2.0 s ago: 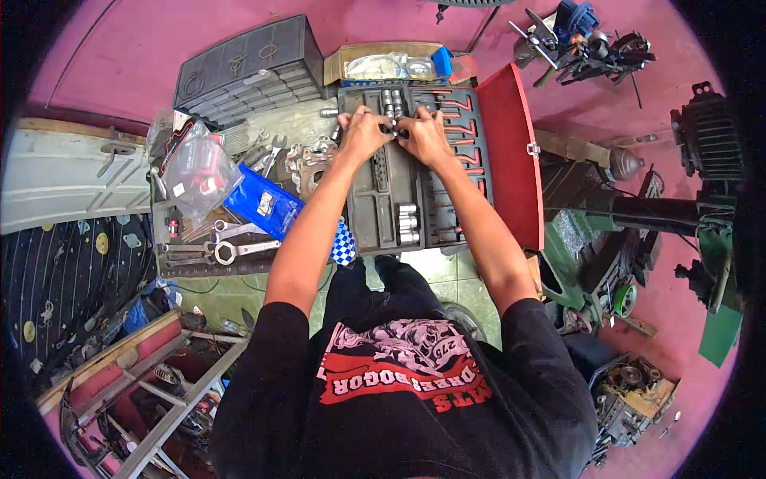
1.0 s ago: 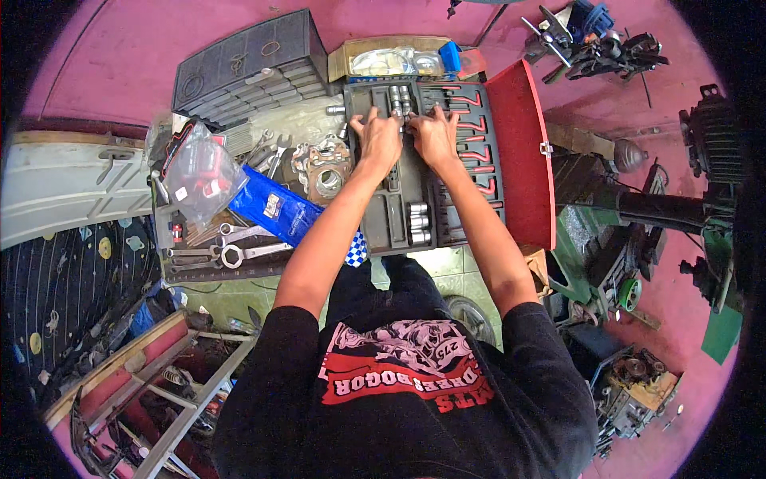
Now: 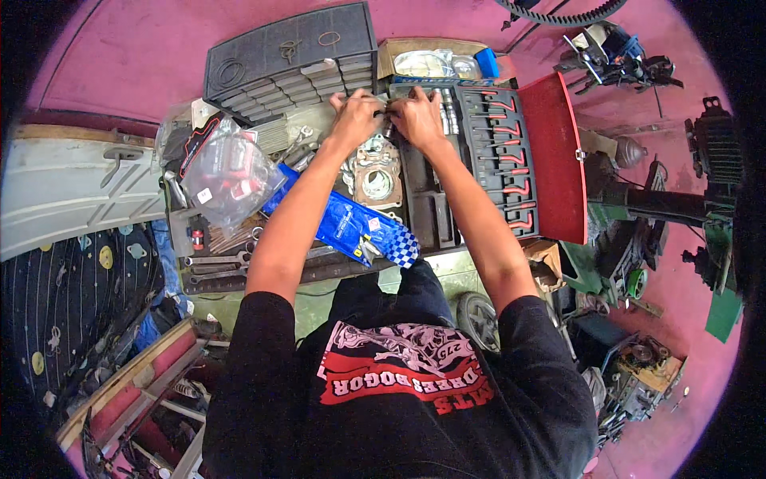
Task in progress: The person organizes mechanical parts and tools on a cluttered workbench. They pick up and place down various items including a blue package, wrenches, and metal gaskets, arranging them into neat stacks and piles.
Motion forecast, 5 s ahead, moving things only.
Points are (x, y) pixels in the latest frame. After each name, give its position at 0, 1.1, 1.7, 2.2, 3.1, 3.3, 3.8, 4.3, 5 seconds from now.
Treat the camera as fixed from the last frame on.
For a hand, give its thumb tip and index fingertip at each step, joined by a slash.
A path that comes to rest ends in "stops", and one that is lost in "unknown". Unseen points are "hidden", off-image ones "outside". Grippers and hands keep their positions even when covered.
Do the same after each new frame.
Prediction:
chrome socket: (376, 104) (376, 104) (376, 104) (376, 104) (376, 104) (376, 104) (376, 104) (375, 123) (412, 116)
left hand: (378, 119)/(381, 111) (361, 119)/(369, 111) (359, 119)/(369, 112) (353, 128)/(365, 121) (363, 133)/(370, 121) (361, 133)/(367, 121) (359, 131)/(369, 122) (363, 128)/(368, 120) (398, 122)/(402, 112)
right hand: (394, 117)/(391, 109) (382, 124)/(380, 108) (378, 128)/(380, 113) (380, 134)/(376, 122) (386, 134)/(379, 121) (387, 135)/(379, 120) (387, 137)/(378, 119) (383, 135)/(376, 122) (417, 132)/(415, 116)

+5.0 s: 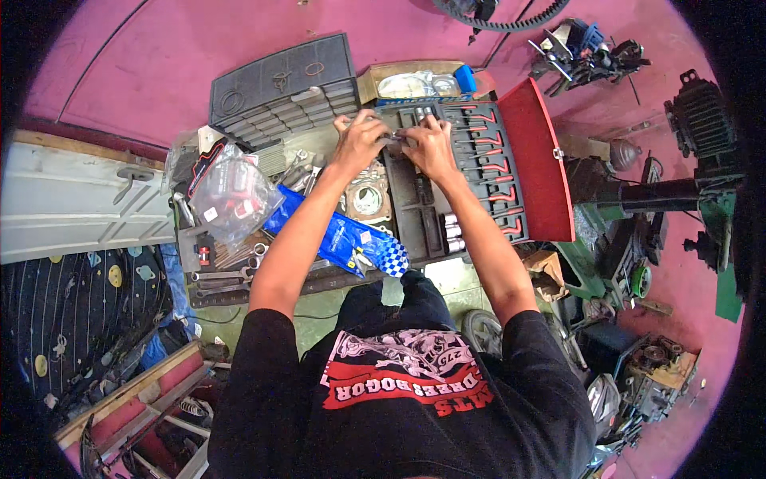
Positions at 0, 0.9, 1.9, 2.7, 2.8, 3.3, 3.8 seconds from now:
chrome socket: (396, 135) (460, 144) (450, 156) (442, 158) (442, 159) (439, 157) (437, 150)
left hand: (385, 142)/(388, 132) (436, 153)/(445, 144) (432, 157)/(438, 147) (430, 165)/(432, 156) (428, 164)/(431, 154) (418, 162)/(428, 153) (428, 159)/(430, 152)
right hand: (403, 150)/(400, 135) (455, 145)/(450, 135) (444, 161)/(437, 141) (447, 162)/(434, 149) stops

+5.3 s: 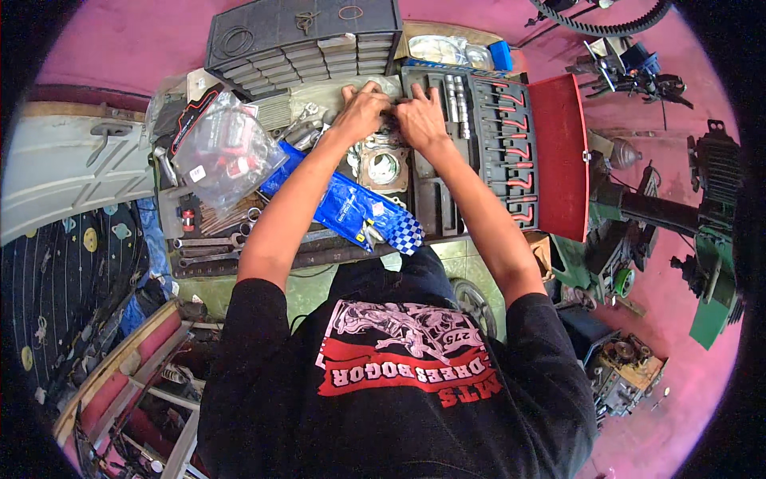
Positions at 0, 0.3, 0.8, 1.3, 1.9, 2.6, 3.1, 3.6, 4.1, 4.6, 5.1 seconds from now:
chrome socket: hidden (386, 113) (391, 107) (444, 120) (474, 141) (458, 135) (452, 130) (454, 131) (455, 129) (456, 127) hidden
left hand: (376, 118)/(385, 113) (378, 117)/(384, 110) (381, 113)/(383, 106) (434, 130)/(432, 119) (466, 148)/(470, 132) (449, 140)/(448, 134) (441, 135)/(442, 125) (440, 133)/(445, 125) (442, 133)/(449, 126) (442, 132)/(449, 127) (445, 145)/(445, 133)
right hand: (402, 115)/(404, 116) (399, 114)/(402, 118) (401, 120)/(389, 99) (448, 128)/(442, 111) (476, 146)/(470, 131) (462, 138)/(453, 127) (460, 135)/(449, 121) (465, 136)/(456, 120) (463, 137)/(455, 128) (462, 137)/(452, 127) (461, 145)/(455, 126)

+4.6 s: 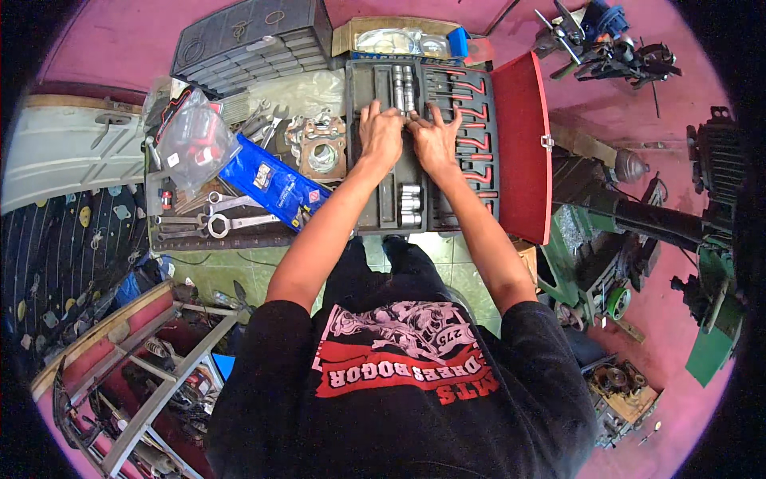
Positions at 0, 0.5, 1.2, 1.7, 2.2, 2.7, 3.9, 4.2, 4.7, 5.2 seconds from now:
blue package with checkered end: (279, 188) (279, 188) (279, 188) (279, 188) (278, 181) (273, 182) (270, 181) (275, 177) (274, 177) (263, 175)
left hand: (393, 123)/(402, 118) (394, 135)/(396, 124) (313, 208)/(314, 201) (311, 215)/(313, 205) (309, 213)/(310, 205) (310, 217)/(312, 205) (261, 186)/(264, 182) (264, 171)/(267, 167) (261, 158)/(263, 152) (245, 164)/(254, 160)
right hand: (416, 128)/(408, 119) (410, 135)/(403, 115) (323, 210)/(320, 196) (324, 221)/(318, 206) (327, 227)/(314, 209) (325, 225)/(318, 209) (326, 213)/(319, 205) (334, 208)/(333, 195) (350, 180)/(345, 172) (352, 153)/(342, 146)

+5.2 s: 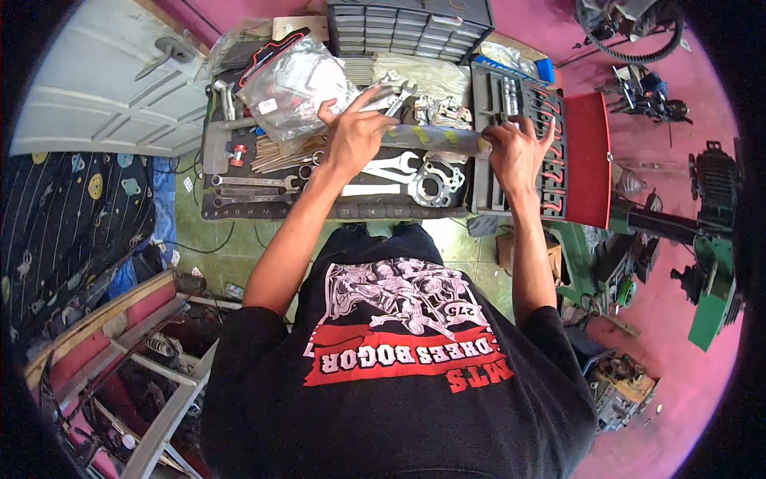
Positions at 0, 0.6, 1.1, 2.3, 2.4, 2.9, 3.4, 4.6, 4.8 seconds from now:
blue package with checkered end: (429, 139) (323, 62) (341, 74) stops
left hand: (381, 127)/(394, 125) (289, 79)/(296, 75) (314, 105)/(314, 98) (436, 150)/(448, 133) (434, 148)/(446, 131) (433, 147)/(442, 132) (432, 146)/(439, 136) (433, 159)/(444, 143) (431, 159)/(439, 143)
right hand: (496, 141)/(488, 133) (390, 70)/(382, 65) (391, 103)/(389, 94) (455, 161)/(456, 130) (454, 159)/(456, 125) (452, 160)/(452, 128) (452, 161)/(451, 127) (446, 165)/(450, 127) (444, 165)/(447, 126)

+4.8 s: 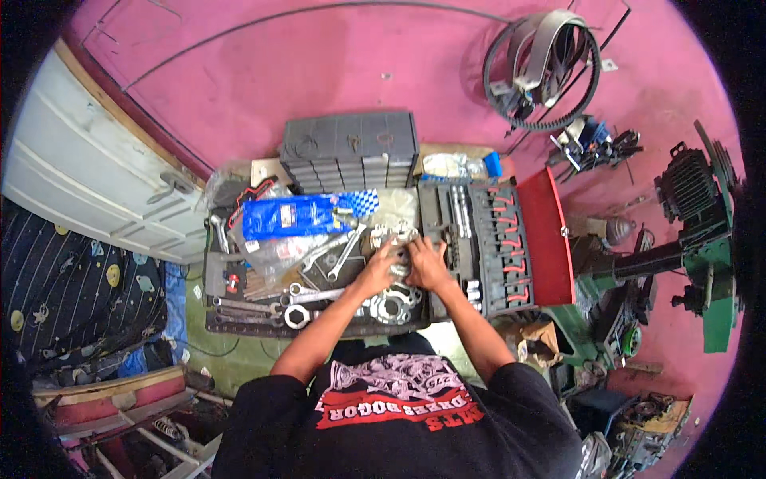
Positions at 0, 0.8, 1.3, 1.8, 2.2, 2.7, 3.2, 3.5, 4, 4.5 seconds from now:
blue package with checkered end: (306, 214) (306, 214) (306, 214) (306, 214) (303, 211) (314, 230) (323, 244) (324, 243) (330, 241) (329, 245)
clear plastic parts bag with red-black header: (278, 235) (278, 235) (278, 235) (278, 232) (276, 231) (284, 248) (296, 256) stops
left hand: (396, 277)/(401, 262) (372, 252)/(369, 245) (314, 264)/(312, 260) (294, 269)/(295, 262) (288, 267)/(290, 260) (295, 286)/(297, 282) (307, 297)/(306, 294) (295, 267)/(294, 263) (287, 254)/(285, 250) (287, 255)/(284, 251)
right hand: (410, 281)/(407, 245) (385, 252)/(381, 246) (326, 262)/(322, 256) (319, 252)/(310, 247) (321, 251)/(312, 246) (332, 274)/(322, 268) (341, 287)/(333, 281) (342, 237)/(332, 225) (359, 206)/(356, 201) (367, 199)/(364, 198)

